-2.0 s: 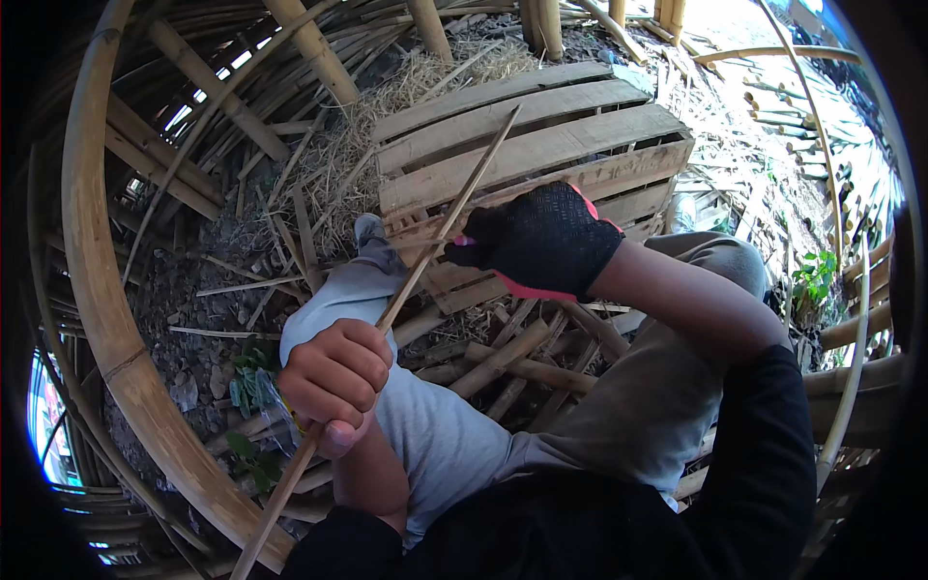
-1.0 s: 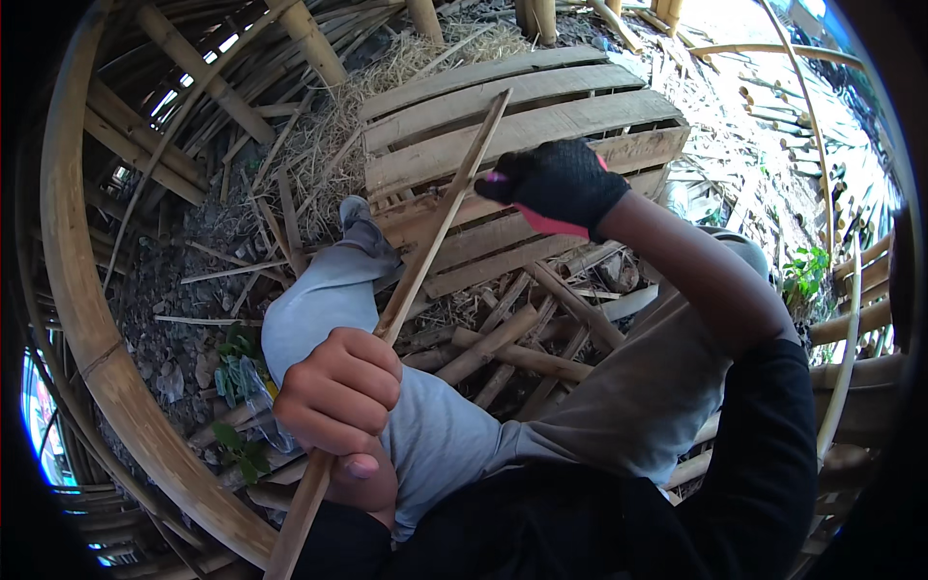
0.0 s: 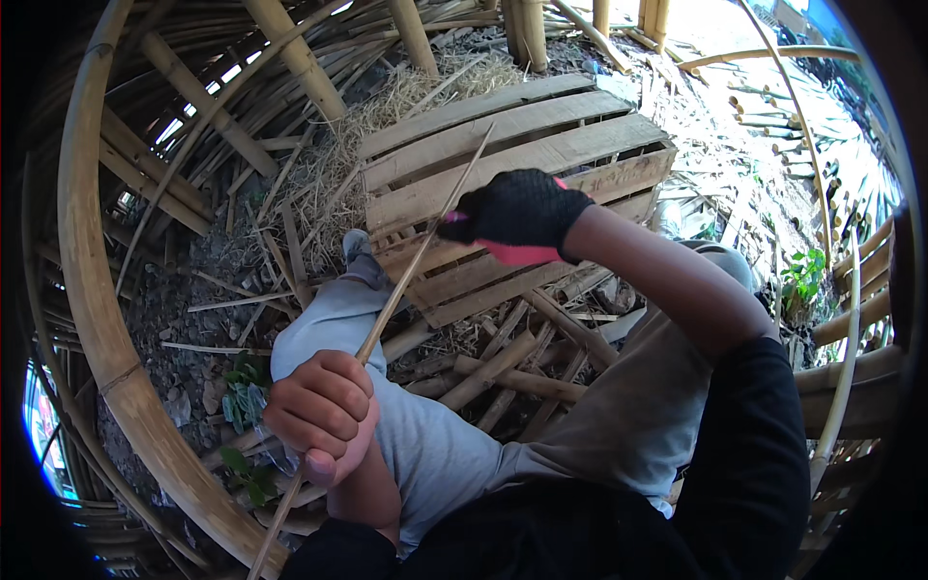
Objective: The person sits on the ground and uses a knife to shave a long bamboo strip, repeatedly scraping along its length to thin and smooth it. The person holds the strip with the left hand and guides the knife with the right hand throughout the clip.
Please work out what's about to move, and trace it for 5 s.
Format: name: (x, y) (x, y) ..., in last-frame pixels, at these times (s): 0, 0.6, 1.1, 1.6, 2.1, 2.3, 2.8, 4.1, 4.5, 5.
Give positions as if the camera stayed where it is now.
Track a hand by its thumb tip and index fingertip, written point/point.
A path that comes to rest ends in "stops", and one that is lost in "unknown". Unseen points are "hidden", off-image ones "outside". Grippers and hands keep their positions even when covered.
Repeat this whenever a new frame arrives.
long thin bamboo strip: (371, 339) (349, 327) (359, 326) (379, 324) (389, 340) (376, 344) (369, 363) (416, 329) (411, 339) (410, 344)
small knife: (444, 217) (460, 168) (451, 194) (424, 249) (446, 218) (436, 251) (445, 222) (456, 219) (463, 210) hidden
left hand: (318, 463)/(333, 448) (292, 431)/(317, 428) (312, 437)/(327, 427) (365, 450)/(363, 426) (389, 482)/(371, 444) (380, 484)/(366, 446) (368, 508)/(353, 470) (387, 468)/(396, 439) (416, 479)/(402, 450) (432, 492)/(407, 451)
right hand: (457, 236)/(459, 226) (473, 182)/(484, 183) (468, 173)/(489, 209) (435, 232)/(435, 213) (457, 187)/(490, 216) (444, 224)/(447, 205) (446, 182)/(491, 215) (460, 199)/(458, 150) (474, 178)/(506, 218) (489, 153)/(521, 182)

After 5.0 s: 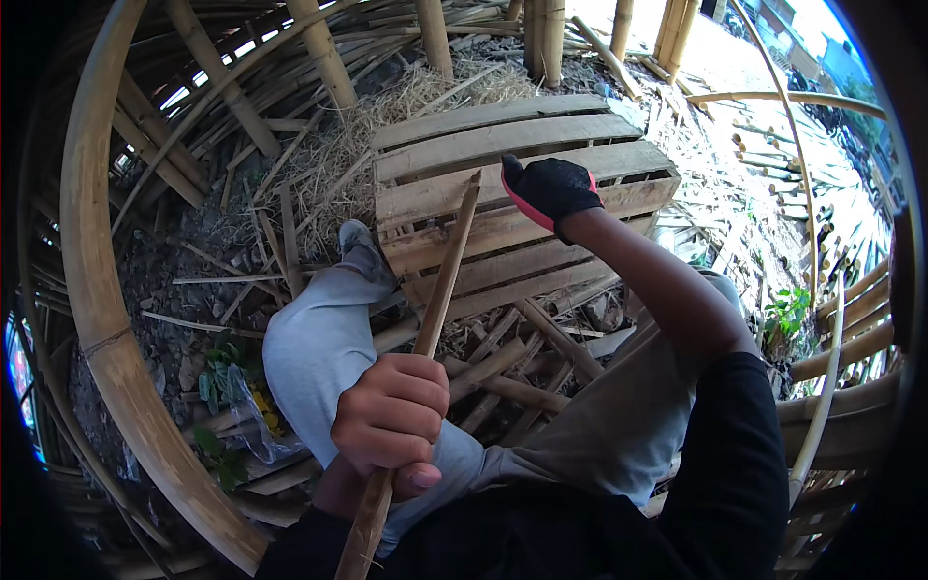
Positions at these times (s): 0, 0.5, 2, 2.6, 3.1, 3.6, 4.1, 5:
long thin bamboo strip: (428, 339) (429, 336) (388, 326) (366, 310) (375, 308) (390, 302) (393, 294) (362, 304)
small knife: hidden hidden (421, 247) (438, 218) (414, 245) (450, 213) (480, 186) (422, 255)
left hand: (448, 486)/(413, 447) (458, 479)/(409, 446) (323, 426)/(342, 427) (264, 383)/(302, 405) (301, 390)/(318, 404) (342, 384)/(342, 395) (333, 379)/(339, 390) (290, 384)/(312, 400)
right hand: (503, 164)/(527, 196) (507, 143)/(539, 172) (433, 219)/(457, 233) (451, 202)/(470, 220) (435, 224)/(434, 211) (421, 231)/(437, 230) (488, 160)/(511, 195) (514, 133)/(540, 158)

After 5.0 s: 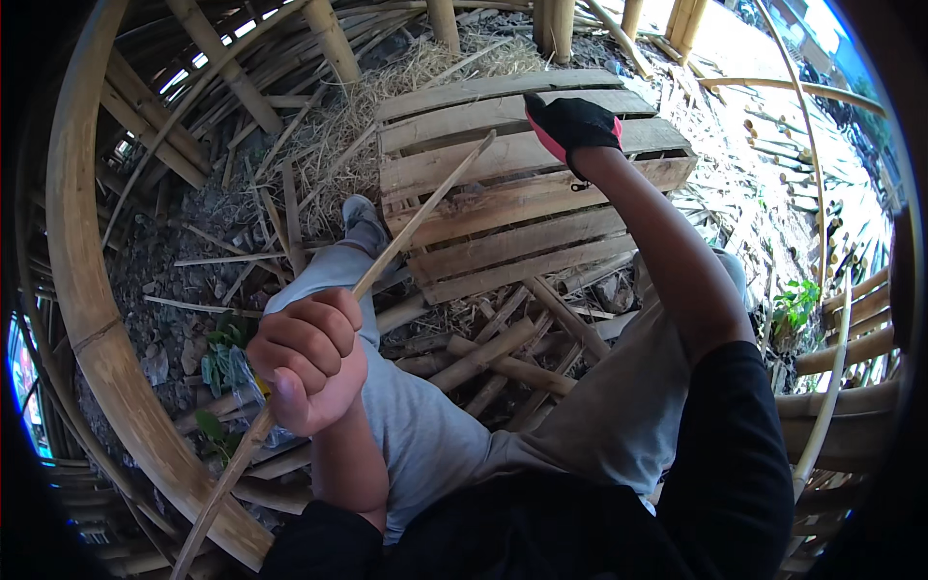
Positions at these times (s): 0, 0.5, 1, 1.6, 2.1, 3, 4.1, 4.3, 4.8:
long thin bamboo strip: (365, 283) (386, 280) (387, 307) (381, 296) (408, 292) (390, 322) (309, 364) (313, 327) (342, 310)
small knife: (431, 229) (386, 286) (408, 263) (456, 196) (444, 230) (479, 184) (546, 155) (557, 150) (542, 163)
left hand: (284, 375)/(311, 388) (326, 392)/(339, 395) (342, 436)/(346, 415) (320, 416)/(329, 405) (407, 434)/(370, 401) (381, 497)/(351, 440) (257, 537)/(278, 497) (281, 493)/(294, 460) (263, 434)/(290, 421)
right hand: (527, 103)/(553, 131) (444, 292)/(403, 273) (449, 274)/(424, 261) (482, 196)/(455, 186) (473, 234)/(448, 223) (496, 189)/(489, 185) (550, 175)/(562, 181) (566, 169)/(564, 169) (559, 172)/(553, 167)

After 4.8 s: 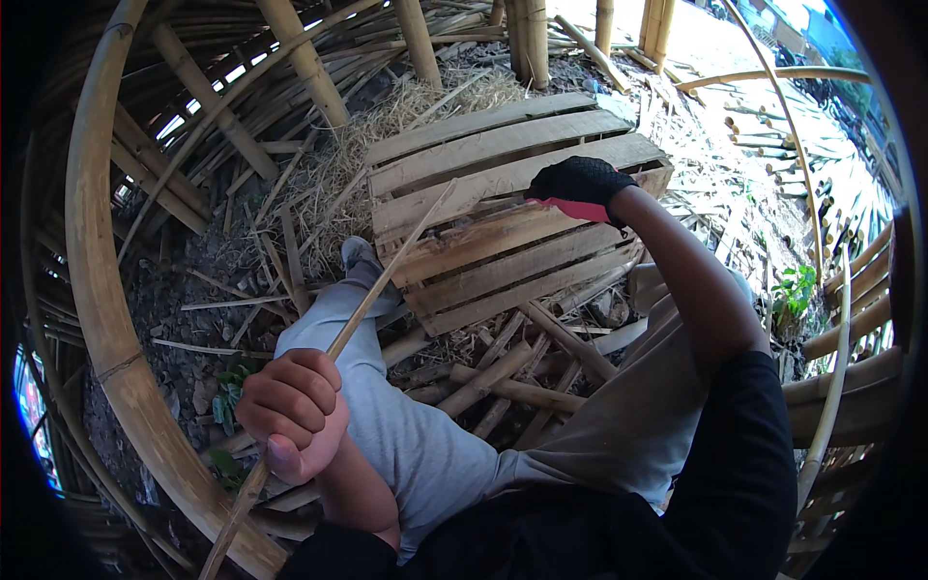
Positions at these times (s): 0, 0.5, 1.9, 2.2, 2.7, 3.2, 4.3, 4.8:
long thin bamboo strip: (341, 341) (341, 334) (350, 310) (364, 324) (358, 308) (362, 328) (334, 328) (360, 315)
small knife: (522, 193) hidden (397, 231) (391, 302) (412, 232) (395, 274) hidden hidden
left hand: (276, 445)/(301, 441) (264, 431)/(296, 432) (285, 395)/(306, 406) (305, 410)/(333, 417) (298, 393)/(322, 406) (320, 433)/(328, 428) (255, 414)/(295, 423) (283, 403)/(316, 408)
right hand: (537, 200)/(533, 195) (540, 146)/(535, 135) (422, 256)/(411, 244) (419, 323)/(389, 316) (434, 258)/(428, 251) (416, 281)/(418, 267) (455, 248)/(457, 247) (507, 209)/(527, 220)

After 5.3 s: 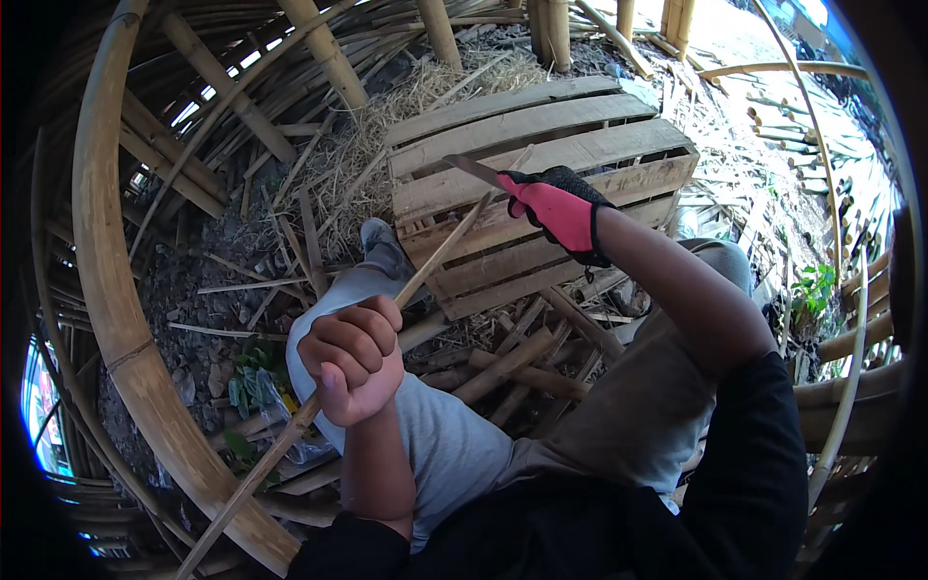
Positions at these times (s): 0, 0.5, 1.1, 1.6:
long thin bamboo strip: (406, 293) (405, 299) (403, 298) (377, 315)
small knife: (490, 175) (461, 204) (496, 171) (485, 183)
left hand: (330, 372)/(353, 384) (334, 380)/(348, 388) (331, 392)/(350, 397) (293, 407)/(323, 407)
right hand: (501, 181)/(516, 216) (480, 200)/(515, 235) (506, 175)/(533, 211) (492, 197)/(519, 230)

